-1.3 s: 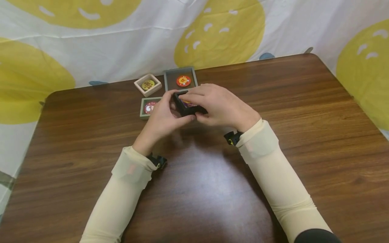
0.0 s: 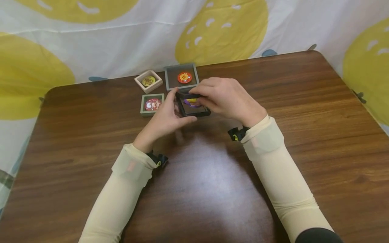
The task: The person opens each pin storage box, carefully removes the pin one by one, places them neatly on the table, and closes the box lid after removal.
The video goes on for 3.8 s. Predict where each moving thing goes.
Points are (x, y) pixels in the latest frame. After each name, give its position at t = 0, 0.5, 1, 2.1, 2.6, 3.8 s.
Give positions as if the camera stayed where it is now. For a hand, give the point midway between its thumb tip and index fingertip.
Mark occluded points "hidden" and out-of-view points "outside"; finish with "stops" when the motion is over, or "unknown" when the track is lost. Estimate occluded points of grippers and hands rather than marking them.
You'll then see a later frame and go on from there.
black square pin display box: (193, 103) (199, 109) (201, 108) (201, 108) (195, 100) (189, 93)
round purple pin with white back: (193, 102) (201, 108) (201, 108) (203, 110) (197, 102) (192, 95)
left hand: (186, 103) (188, 103) (189, 106) (194, 112) (189, 103) (184, 99)
right hand: (192, 99) (194, 87) (194, 87) (197, 84) (197, 77) (191, 100)

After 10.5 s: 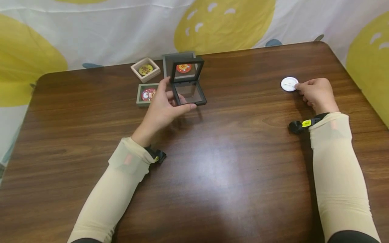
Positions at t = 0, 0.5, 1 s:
right hand: (284, 92) (284, 91) (289, 82)

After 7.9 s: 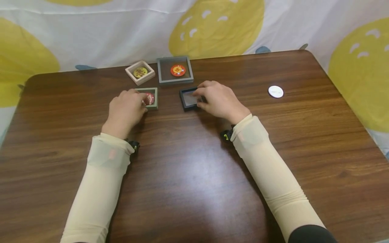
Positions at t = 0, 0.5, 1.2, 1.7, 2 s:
green square box with red pin: (146, 99) (152, 95) (176, 91) (174, 96) (174, 93)
left hand: (146, 108) (151, 104) (171, 105) (173, 97) (174, 99)
right hand: (192, 102) (191, 100) (178, 89) (175, 96) (179, 85)

